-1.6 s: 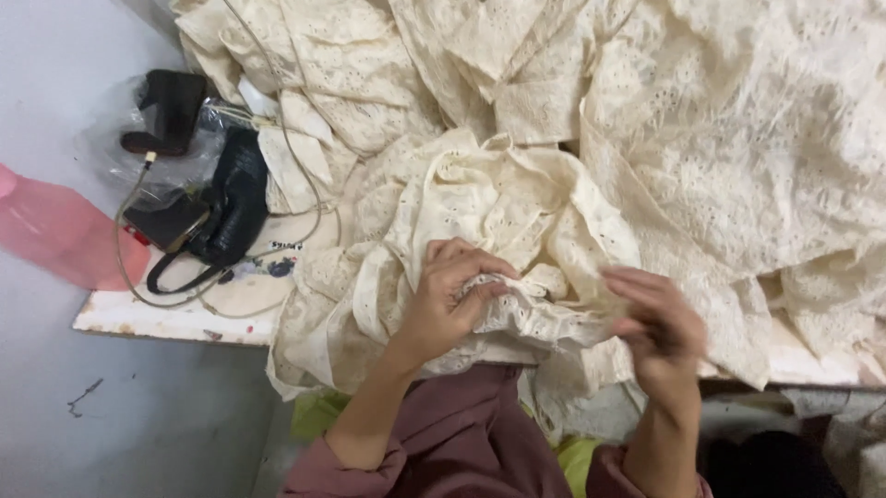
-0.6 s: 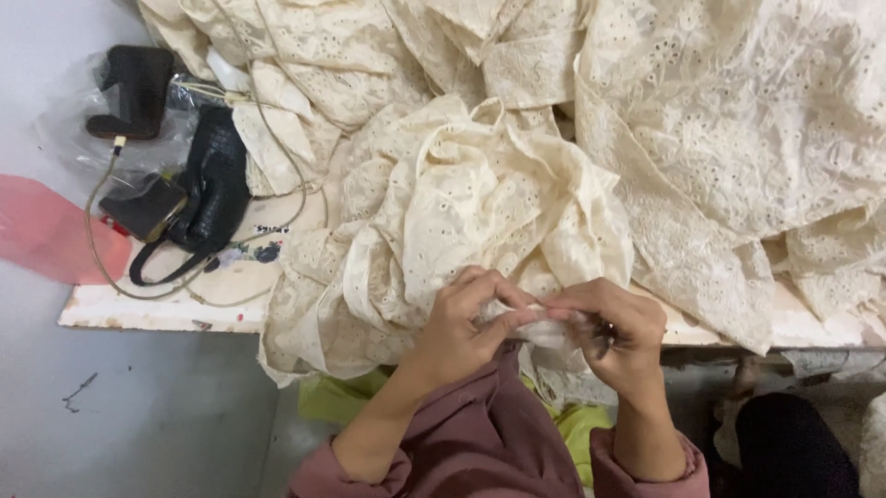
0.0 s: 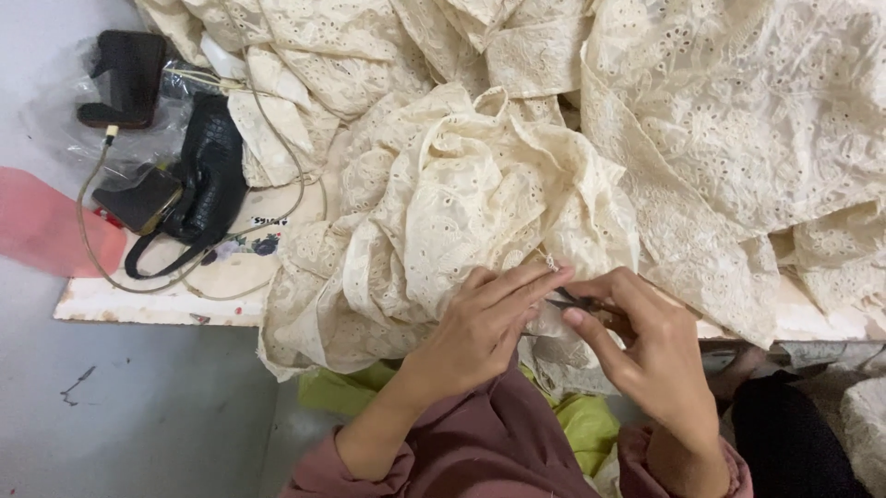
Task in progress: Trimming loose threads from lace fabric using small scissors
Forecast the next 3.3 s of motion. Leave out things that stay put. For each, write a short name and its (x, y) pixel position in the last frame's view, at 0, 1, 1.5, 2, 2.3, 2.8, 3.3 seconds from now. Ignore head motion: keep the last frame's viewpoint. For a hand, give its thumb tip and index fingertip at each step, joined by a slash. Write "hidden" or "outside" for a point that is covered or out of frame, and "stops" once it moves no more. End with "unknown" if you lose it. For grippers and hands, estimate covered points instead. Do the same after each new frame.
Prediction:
cream eyelet lace garment: (464, 228) (457, 219) (485, 232) (497, 229) (506, 235) (505, 232) (496, 206)
small black thread snips: (581, 303) (615, 262) (672, 317) (697, 267) (708, 266) (638, 343) (661, 318)
left hand: (536, 310)/(567, 271) (527, 285)/(523, 234) (455, 251)/(442, 256) (473, 231)/(465, 232) (455, 217)/(446, 239) (482, 204)/(471, 237) (596, 325)/(592, 273)
right hand: (567, 314)/(577, 298) (580, 256)/(610, 248) (643, 266)/(693, 242) (655, 250)/(653, 239) (684, 256)/(665, 270) (603, 338)/(585, 305) (623, 305)/(610, 311)

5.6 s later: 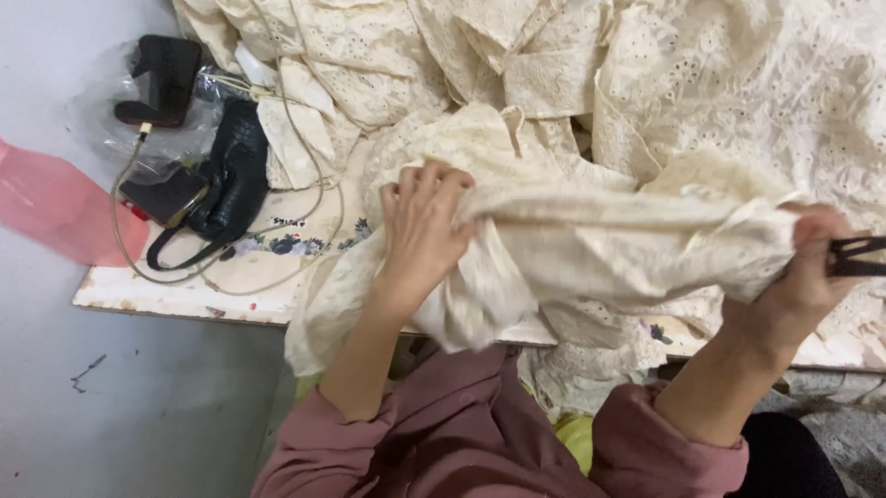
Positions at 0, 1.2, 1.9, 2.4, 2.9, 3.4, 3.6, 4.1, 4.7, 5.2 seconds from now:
cream eyelet lace garment: (540, 242) (538, 233) (542, 217) (544, 220) (553, 222) (548, 218) (544, 221) (539, 229) (545, 234) (537, 242)
small black thread snips: (856, 257) (731, 293) (656, 296) (664, 323) (597, 303) (616, 322) (612, 327) (599, 380) (548, 400) (641, 303)
left hand: (480, 226)/(480, 187) (408, 166)/(360, 143) (571, 323)/(552, 288) (560, 317)/(564, 284) (551, 298)/(587, 262) (548, 318)/(571, 278) (557, 380)/(561, 340) (486, 273)/(462, 257) (528, 322)/(529, 279) (474, 273)/(462, 241)
right hand: (810, 216)/(783, 238) (674, 269)/(680, 239) (594, 282)/(601, 272) (627, 289)/(619, 291) (584, 313)/(598, 292) (576, 342)/(597, 253) (572, 315)/(574, 301) (568, 330)/(551, 342) (533, 357)/(518, 364) (602, 285)/(617, 241)

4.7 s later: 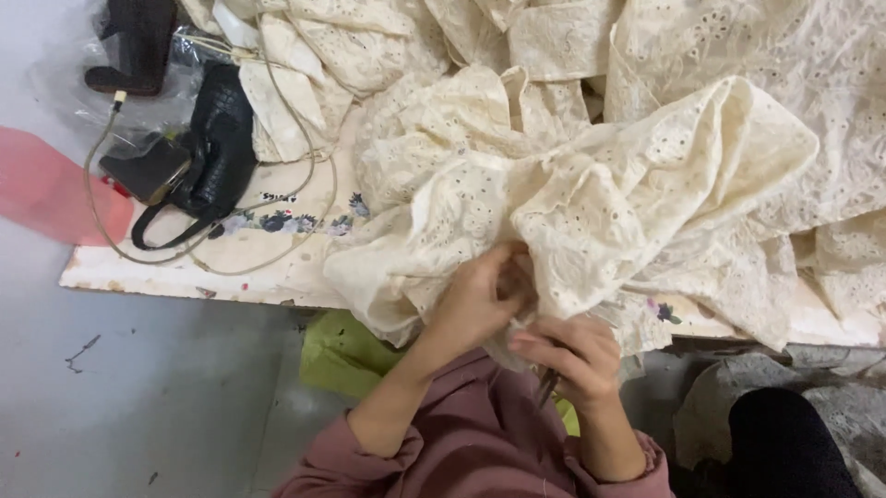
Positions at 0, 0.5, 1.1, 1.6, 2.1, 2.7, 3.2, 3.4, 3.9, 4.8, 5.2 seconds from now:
cream eyelet lace garment: (547, 208) (538, 217) (541, 219) (534, 212) (541, 217) (540, 217) (534, 231) (524, 232) (526, 232) (540, 255) (543, 245)
small black thread snips: (547, 385) (650, 283) (729, 345) (724, 283) (787, 269) (698, 332) (637, 326) (643, 344) (610, 312) (654, 333) (651, 308)
left hand: (527, 302)/(529, 256) (469, 252)/(456, 217) (393, 234)/(388, 219) (385, 213)/(386, 202) (536, 288)/(535, 302) (533, 336)/(526, 335) (517, 346)/(524, 355) (473, 322)/(419, 313) (445, 237)/(409, 193) (538, 297)/(545, 283) (577, 315)/(583, 295)
right hand: (531, 341)/(516, 347) (608, 264)/(626, 215) (692, 283)/(738, 275) (687, 237)/(706, 239) (738, 226)/(738, 255) (628, 300)/(635, 294) (597, 302)/(588, 290) (610, 334)/(590, 321) (582, 323)/(577, 293) (585, 321)/(580, 304) (589, 288)/(596, 279)

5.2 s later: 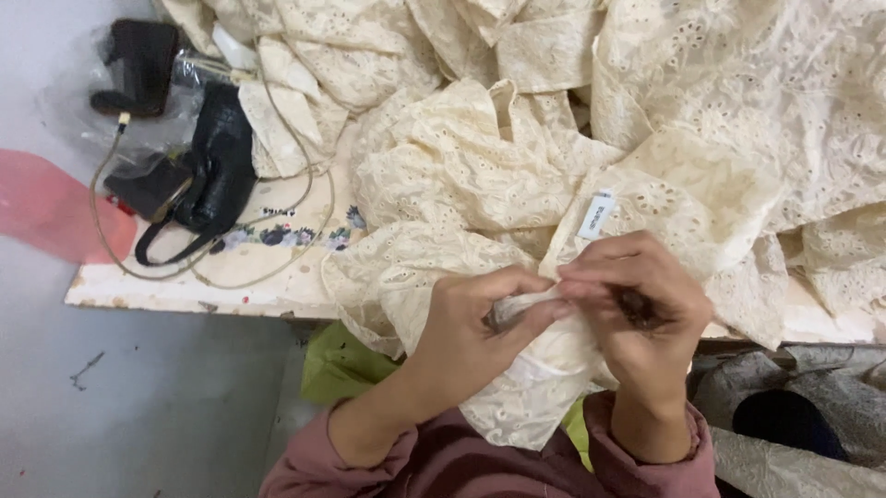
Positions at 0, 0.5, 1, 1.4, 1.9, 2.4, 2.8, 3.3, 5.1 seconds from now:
cream eyelet lace garment: (533, 249) (524, 256) (526, 256) (525, 256) (529, 259) (533, 275) (546, 264) (559, 278) (541, 246)
small black thread snips: (638, 307) (580, 321) (633, 350) (579, 326) (655, 319) (762, 374) (850, 364) (730, 299) (859, 324)
left hand: (566, 315)/(572, 296) (545, 316)/(535, 333) (540, 323)/(530, 349) (541, 325)/(522, 357) (557, 319)/(548, 302) (459, 266)/(460, 290) (376, 247)/(403, 233) (518, 281)/(512, 313) (323, 237)/(351, 199)
right hand: (579, 289)/(585, 281) (576, 330)/(604, 311) (578, 311)/(583, 319) (571, 329)/(597, 318) (619, 296)/(605, 294) (745, 361)/(699, 319) (831, 326)/(824, 311) (663, 259)/(679, 209) (876, 293)/(873, 276)

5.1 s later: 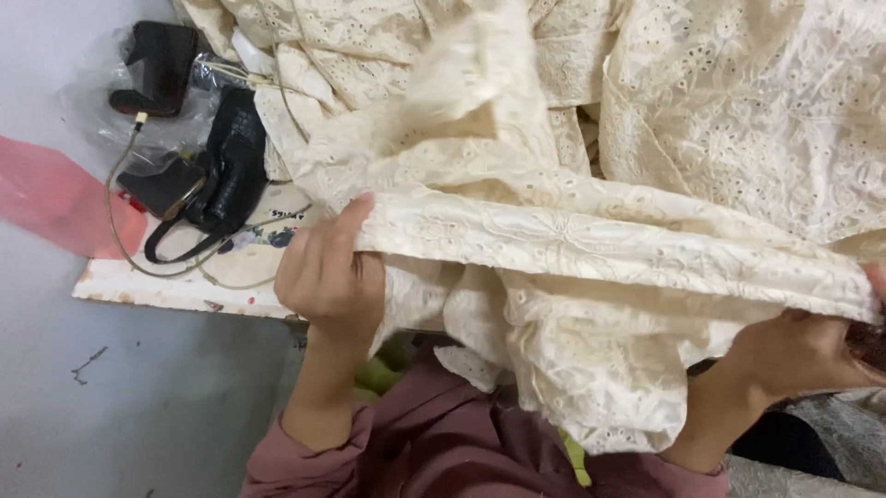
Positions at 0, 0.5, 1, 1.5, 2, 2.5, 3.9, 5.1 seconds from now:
cream eyelet lace garment: (554, 256) (543, 249) (536, 261) (551, 262) (549, 261) (550, 261) (550, 262) (549, 274)
small black thread snips: (868, 346) (589, 336) (683, 313) (655, 304) (621, 304) (605, 319) (646, 337) (734, 310)
left hand: (340, 239)/(370, 202) (513, 296)/(521, 280) (521, 306)/(520, 291) (552, 317)/(554, 317) (554, 320)/(557, 317) (561, 324)/(563, 321) (545, 316)/(550, 300) (505, 309)/(508, 301)
right hand: (885, 315)/(882, 298) (571, 345)/(590, 298) (616, 280)/(633, 246) (643, 317)/(657, 273) (624, 314)/(626, 302) (608, 322)/(600, 294) (629, 319)/(620, 321) (699, 257)/(746, 234)

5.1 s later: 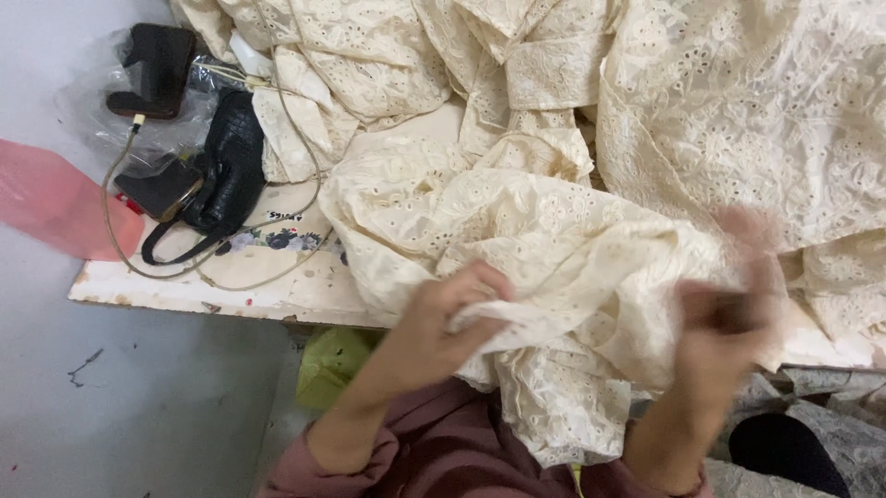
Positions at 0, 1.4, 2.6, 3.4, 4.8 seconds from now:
small black thread snips: (731, 313) (646, 314) (751, 299) (687, 330) (821, 312)
left hand: (502, 313)/(506, 304) (497, 303)/(511, 302) (515, 309)/(487, 299) (480, 296)/(475, 294) (435, 309)/(426, 323)
right hand: (696, 259)/(742, 237) (585, 291)/(583, 293) (691, 255)/(683, 267) (642, 291)/(634, 288) (777, 258)/(789, 270)

